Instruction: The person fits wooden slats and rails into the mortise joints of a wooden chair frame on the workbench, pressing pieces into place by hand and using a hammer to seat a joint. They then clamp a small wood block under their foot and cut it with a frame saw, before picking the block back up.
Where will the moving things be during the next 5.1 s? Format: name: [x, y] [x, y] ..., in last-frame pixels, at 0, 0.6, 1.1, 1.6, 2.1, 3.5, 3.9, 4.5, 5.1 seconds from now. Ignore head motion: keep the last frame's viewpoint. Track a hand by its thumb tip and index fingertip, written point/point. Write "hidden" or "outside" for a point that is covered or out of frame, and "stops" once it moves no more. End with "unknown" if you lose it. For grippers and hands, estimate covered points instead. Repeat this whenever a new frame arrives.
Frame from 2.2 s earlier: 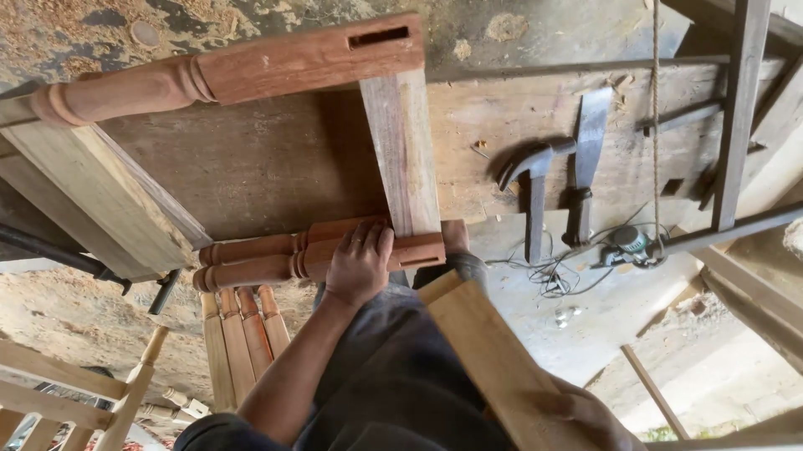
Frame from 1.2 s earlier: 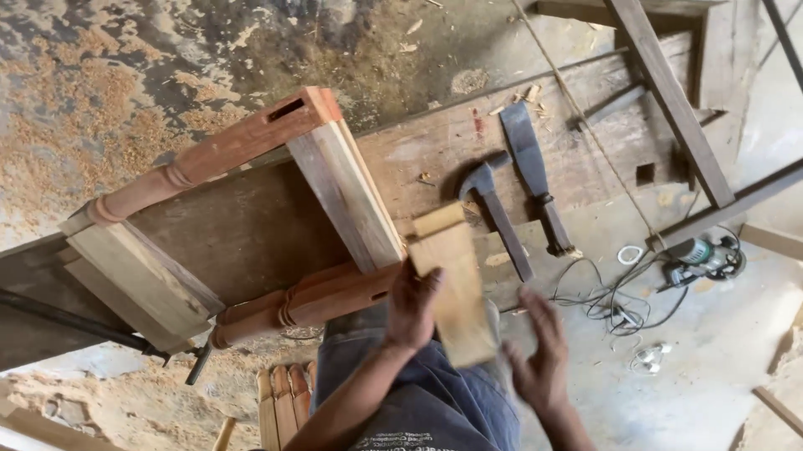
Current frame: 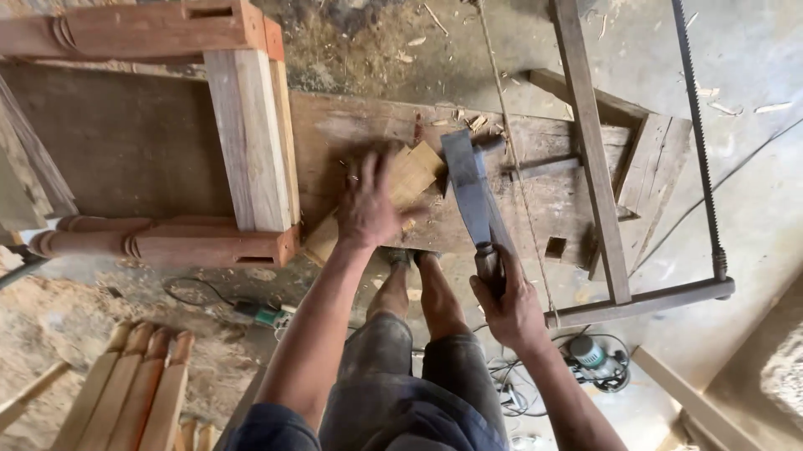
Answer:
light wooden block with tenons: [374, 203] [348, 210] [370, 216] [416, 240] [416, 240] [688, 255] [665, 227] [708, 262] [708, 262]
wide chisel: [476, 213] [655, 197] [627, 197] [547, 202] [354, 114] [365, 120] stops
wooden frame saw: [588, 132] [588, 132] [588, 132] [588, 132] [631, 136] [799, 234] [793, 317] [763, 307] outside
left hand: [431, 214]/[390, 144] [400, 203]/[373, 148] [415, 194]/[375, 145] [549, 213]/[525, 185] [376, 140]/[340, 127] [580, 232]/[597, 172] [611, 238]/[661, 184] [614, 380]/[576, 353] [654, 407]/[635, 414]
right hand: [474, 284]/[493, 249] [586, 262]/[631, 250] [584, 257]/[603, 251] [547, 269]/[569, 245] [544, 262]/[575, 229] [759, 360]/[786, 338] [755, 438]/[767, 415] outside outside/[715, 450]

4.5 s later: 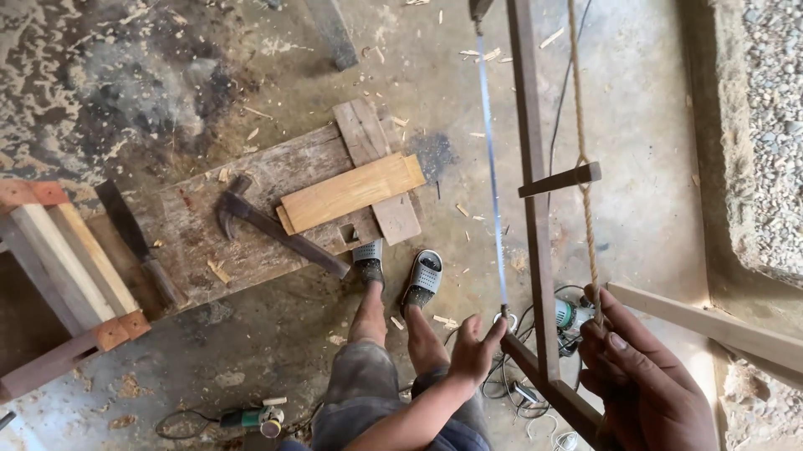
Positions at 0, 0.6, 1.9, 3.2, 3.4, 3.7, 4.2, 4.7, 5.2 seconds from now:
light wooden block with tenons: [350, 193] [350, 193] [329, 233] [343, 193] stops
wooden frame saw: [534, 182] [595, 166] hidden [504, 194] [499, 187] [506, 197] [488, 175] [497, 184] [480, 174]
left hand: [500, 322]/[475, 319] [522, 326]/[513, 343] [321, 214]/[331, 202] [401, 177]/[393, 178] [398, 180]/[393, 181] [399, 182]/[391, 183] stops
right hand: [618, 341]/[604, 303] [592, 355]/[599, 329] unknown

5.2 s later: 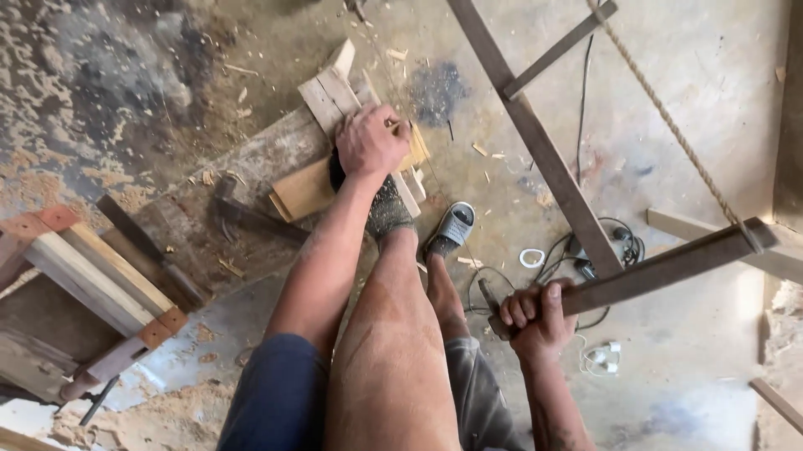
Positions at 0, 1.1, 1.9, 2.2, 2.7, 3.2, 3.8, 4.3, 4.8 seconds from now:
light wooden block with tenons: [344, 175] [343, 173] [348, 169] [344, 166] [343, 167] [344, 167] [340, 160] [340, 160] [334, 155]
wooden frame saw: [512, 96] [520, 94] [509, 69] [518, 86] [524, 95] [512, 88] [519, 95] [511, 81] [498, 56]
left hand: [404, 125]/[395, 125] [404, 124]/[396, 125] [408, 167]/[384, 118] [401, 164]/[383, 112] [398, 164]/[384, 113] [397, 162]/[384, 114] [395, 164]/[380, 114] [396, 165]/[388, 115] [388, 163]/[377, 115]
right hand: [558, 291]/[551, 299] [565, 290]/[558, 300] [556, 261]/[552, 274] [578, 290]/[566, 302] [582, 296]/[571, 310] [569, 286]/[558, 301] [576, 300]/[566, 316] [528, 289]/[534, 302] [552, 264]/[544, 286]

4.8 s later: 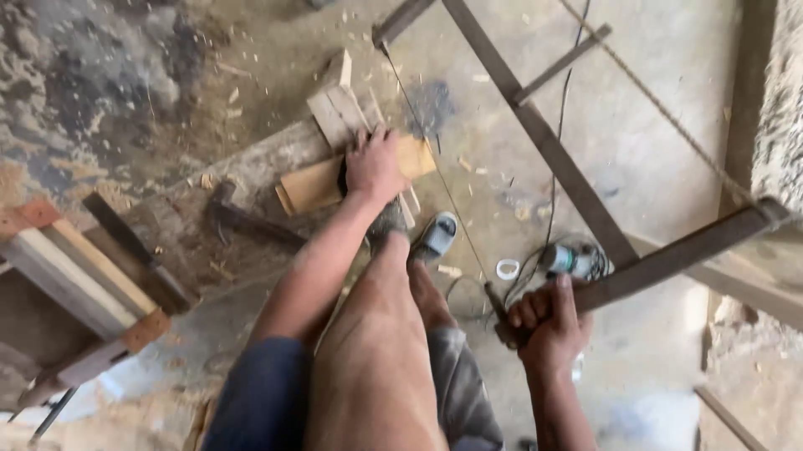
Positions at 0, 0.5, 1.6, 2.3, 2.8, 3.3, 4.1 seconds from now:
light wooden block with tenons: [353, 177] [341, 193] [336, 178] [336, 182] [327, 193] [342, 185] [343, 181]
wooden frame saw: [519, 100] [490, 118] [482, 88] [455, 53] [456, 81] [473, 92] [499, 109]
left hand: [403, 187]/[396, 143] [337, 151]/[332, 156] [324, 147]/[320, 156] [321, 143]/[319, 157] [316, 155]/[309, 167] [332, 153]/[326, 160] [334, 146]/[331, 161]
right hand: [563, 283]/[555, 304] [530, 295]/[518, 315] [531, 268]/[524, 292] [500, 222]/[499, 243] [491, 249]/[492, 252] unknown

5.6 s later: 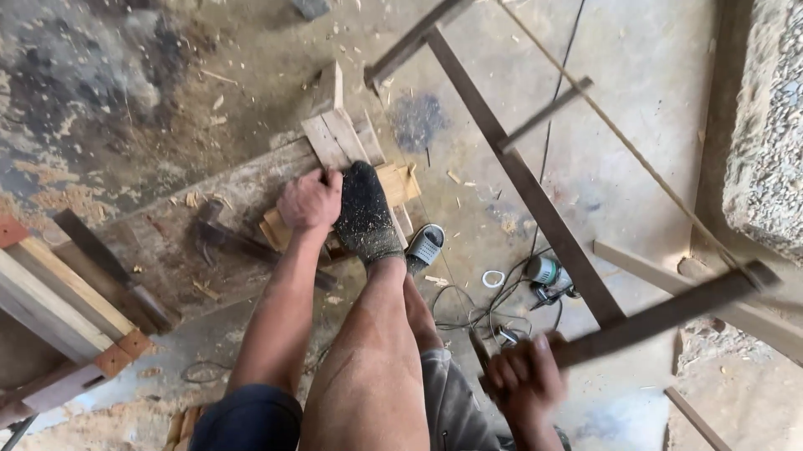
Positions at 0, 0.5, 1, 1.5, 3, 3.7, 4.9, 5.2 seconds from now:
wooden frame saw: [504, 149] [502, 158] [494, 138] [481, 117] [464, 93] [494, 158] [455, 96] [480, 139]
right hand: [534, 329]/[531, 353] [531, 331]/[526, 352] [517, 314]/[511, 334] [508, 286]/[505, 312] [481, 247]/[482, 262] [520, 329]/[516, 344] [476, 250]/[482, 268] [505, 313]/[513, 323]

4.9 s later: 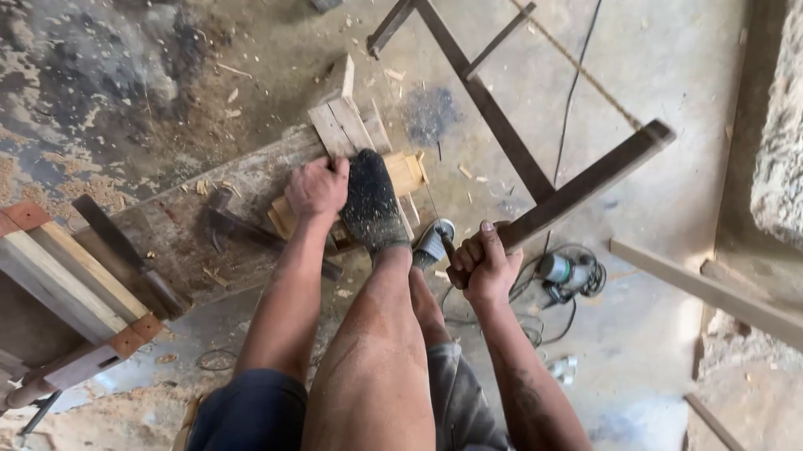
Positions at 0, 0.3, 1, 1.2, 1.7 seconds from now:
wooden frame saw: [469, 76] [495, 122] [483, 123] [496, 122] [474, 73]
right hand: [490, 238]/[496, 257] [520, 302]/[529, 313] [510, 294]/[517, 305] [522, 307]/[529, 318] [501, 244]/[505, 257]

